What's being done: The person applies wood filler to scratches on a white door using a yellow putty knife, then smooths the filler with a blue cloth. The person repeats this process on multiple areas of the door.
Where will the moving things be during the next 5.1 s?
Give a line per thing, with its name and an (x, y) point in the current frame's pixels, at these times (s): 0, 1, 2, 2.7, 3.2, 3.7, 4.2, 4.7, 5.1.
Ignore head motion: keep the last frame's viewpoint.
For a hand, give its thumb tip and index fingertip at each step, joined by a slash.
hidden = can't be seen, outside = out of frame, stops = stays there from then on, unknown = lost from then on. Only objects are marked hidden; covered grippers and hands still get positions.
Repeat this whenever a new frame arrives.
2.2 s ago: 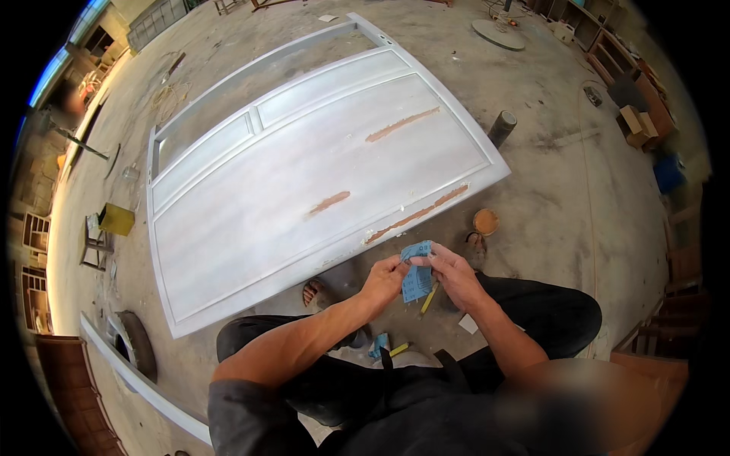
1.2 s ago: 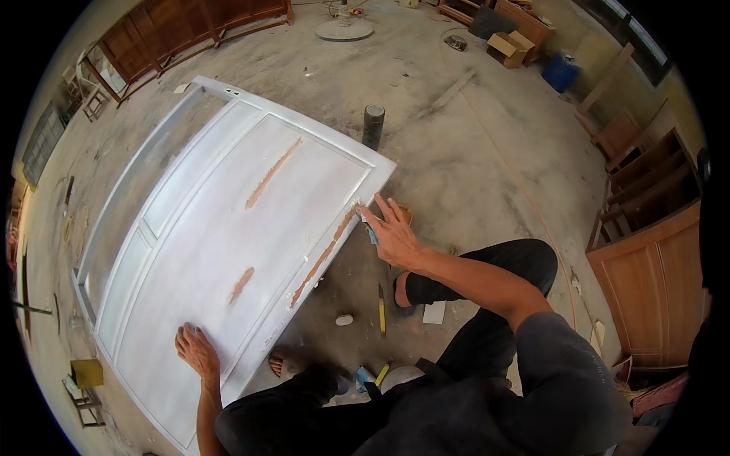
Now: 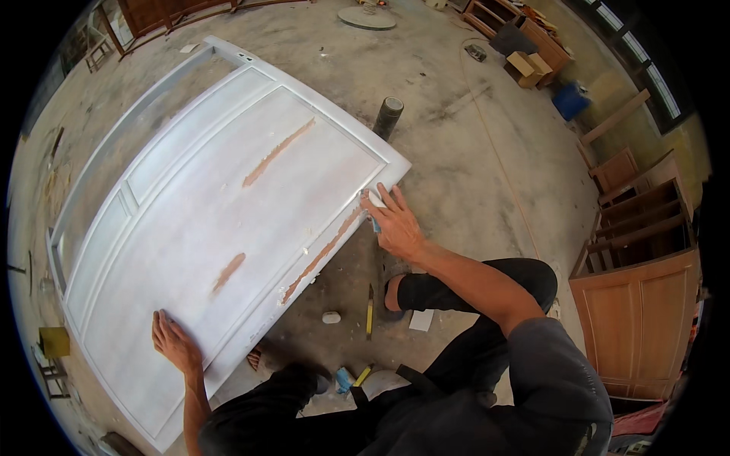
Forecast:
blue folded sandpaper cloth: (374, 221) (374, 215) (362, 203) (359, 209) (295, 288) (303, 271) (318, 255) (282, 303) (284, 299)
right hand: (375, 229)/(361, 200) (367, 234)/(355, 207) (367, 242)/(345, 218) (354, 245)/(345, 223) (318, 303)/(300, 281) (324, 292)/(306, 270) (324, 295)/(307, 270) (308, 319)/(289, 300) (314, 314)/(290, 295)

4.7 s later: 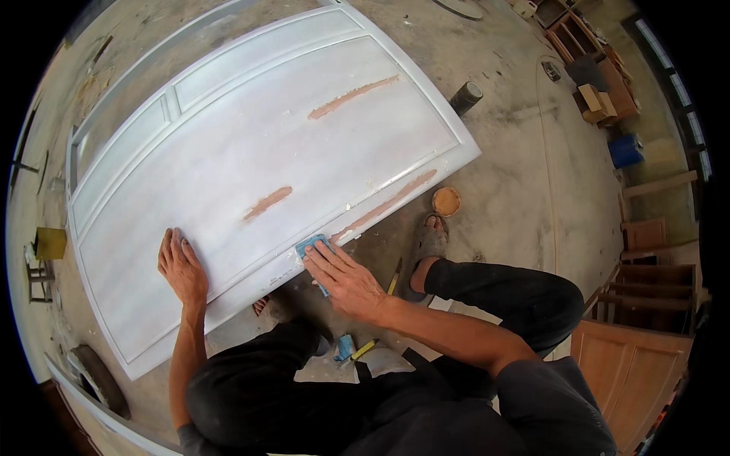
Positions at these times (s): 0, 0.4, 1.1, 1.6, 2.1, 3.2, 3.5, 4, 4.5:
blue folded sandpaper cloth: (313, 252) (317, 249) (330, 238) (433, 168) (415, 171) (385, 197) (300, 257) (330, 240) (390, 345)
left hand: (184, 244)/(173, 231) (183, 243)/(173, 230) (181, 243)/(172, 231) (178, 247)/(170, 234) (176, 238)/(168, 225) (181, 246)/(172, 233) (188, 240)/(176, 228) (183, 262)/(172, 246) (180, 266)/(170, 249)
right hand: (335, 277)/(322, 250) (343, 273)/(325, 246) (353, 258)/(344, 230) (414, 204)/(415, 177) (414, 199)/(418, 172) (376, 237)/(365, 213) (328, 276)/(306, 255) (349, 268)/(329, 248) (386, 296)/(398, 288)

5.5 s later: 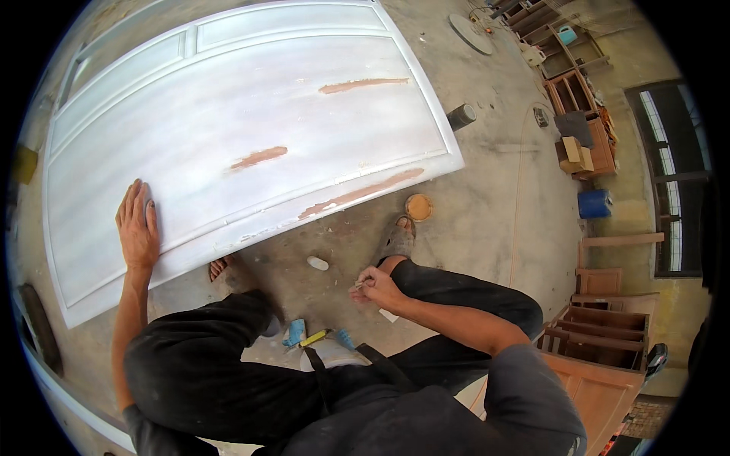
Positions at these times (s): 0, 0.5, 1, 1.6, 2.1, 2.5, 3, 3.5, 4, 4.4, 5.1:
yellow-handled putty knife: (363, 284) (391, 246) (378, 205) (366, 208) (368, 208) (372, 205) (354, 209) (368, 205) (345, 212) (357, 208) (356, 214)
right hand: (358, 285)/(357, 283) (403, 264)/(395, 242) (401, 217)/(369, 205) (382, 216)/(352, 208) (384, 216)/(353, 208) (385, 216)/(353, 209) (378, 215)/(346, 209) (383, 213)/(349, 208) (371, 217)/(337, 210) (374, 214)/(340, 211) (369, 221)/(337, 216)

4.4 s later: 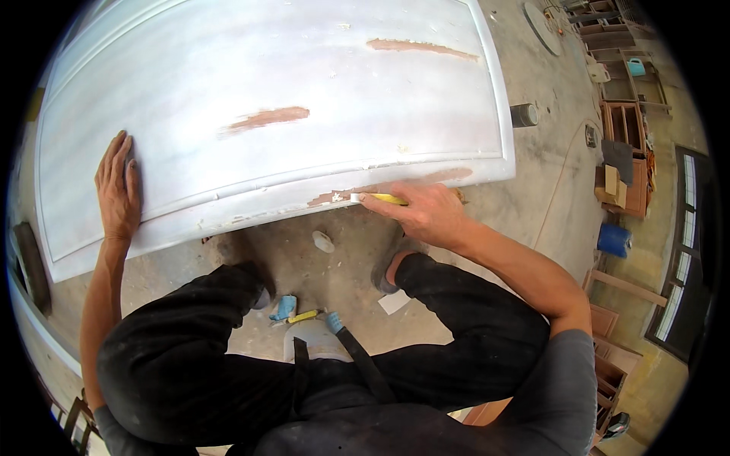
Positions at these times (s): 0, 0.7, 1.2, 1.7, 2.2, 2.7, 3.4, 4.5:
yellow-handled putty knife: (382, 198) (379, 204) (386, 201) (355, 208) (382, 202) (345, 205) (351, 205) (351, 203)
right hand: (401, 208)/(360, 200) (393, 215)/(356, 204) (399, 219)/(359, 202) (380, 221)/(340, 208) (394, 217)/(355, 201) (373, 219)/(329, 203) stops

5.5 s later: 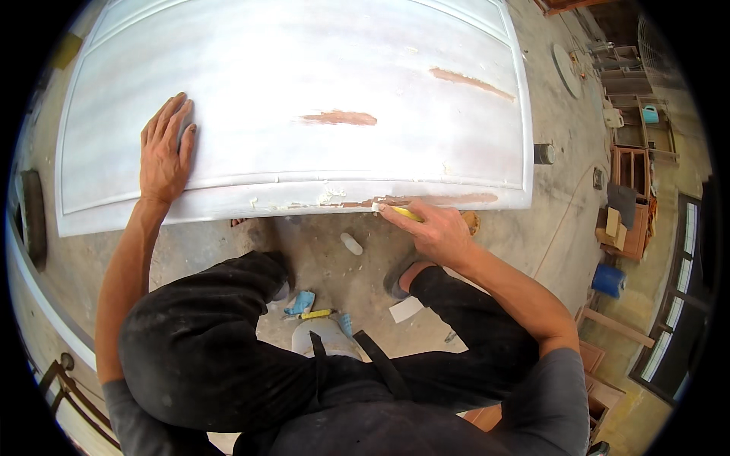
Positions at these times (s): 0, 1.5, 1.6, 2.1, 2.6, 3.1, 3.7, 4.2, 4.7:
yellow-handled putty knife: (401, 212) (345, 211) (358, 213) (374, 209) (352, 209) (376, 207) (373, 207) (335, 207) (358, 211)
right hand: (414, 230)/(381, 208) (369, 228)/(330, 208) (371, 228)/(336, 208) (380, 226)/(346, 204) (372, 226)/(332, 207) (390, 224)/(355, 204) (384, 222)/(346, 204) (353, 225)/(314, 206) (371, 225)/(332, 207)

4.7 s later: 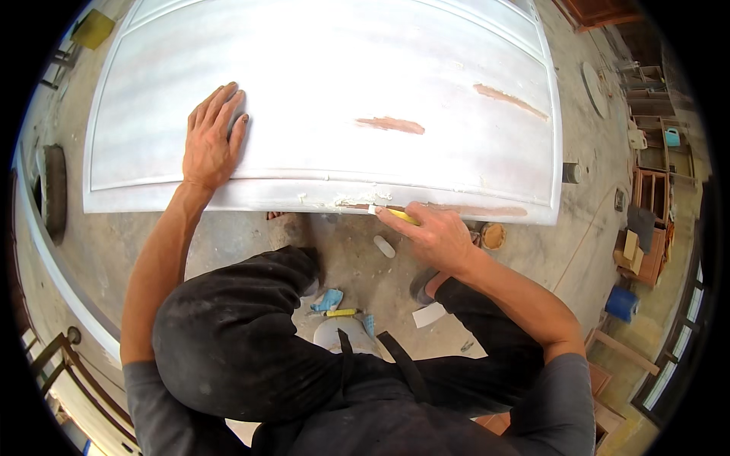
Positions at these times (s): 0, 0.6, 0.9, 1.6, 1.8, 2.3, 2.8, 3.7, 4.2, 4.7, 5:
yellow-handled putty knife: (398, 214) (374, 214) (367, 214) (366, 212) (358, 210) (382, 213) (351, 208) (353, 210) (368, 212) (360, 207) (358, 207)
right hand: (408, 229)/(374, 208) (390, 230)/(353, 210) (386, 226)/(346, 208) (379, 228)/(344, 207) (375, 228)/(340, 207) (391, 225)/(355, 205) (370, 224)/(331, 205) (376, 225)/(334, 208) stops

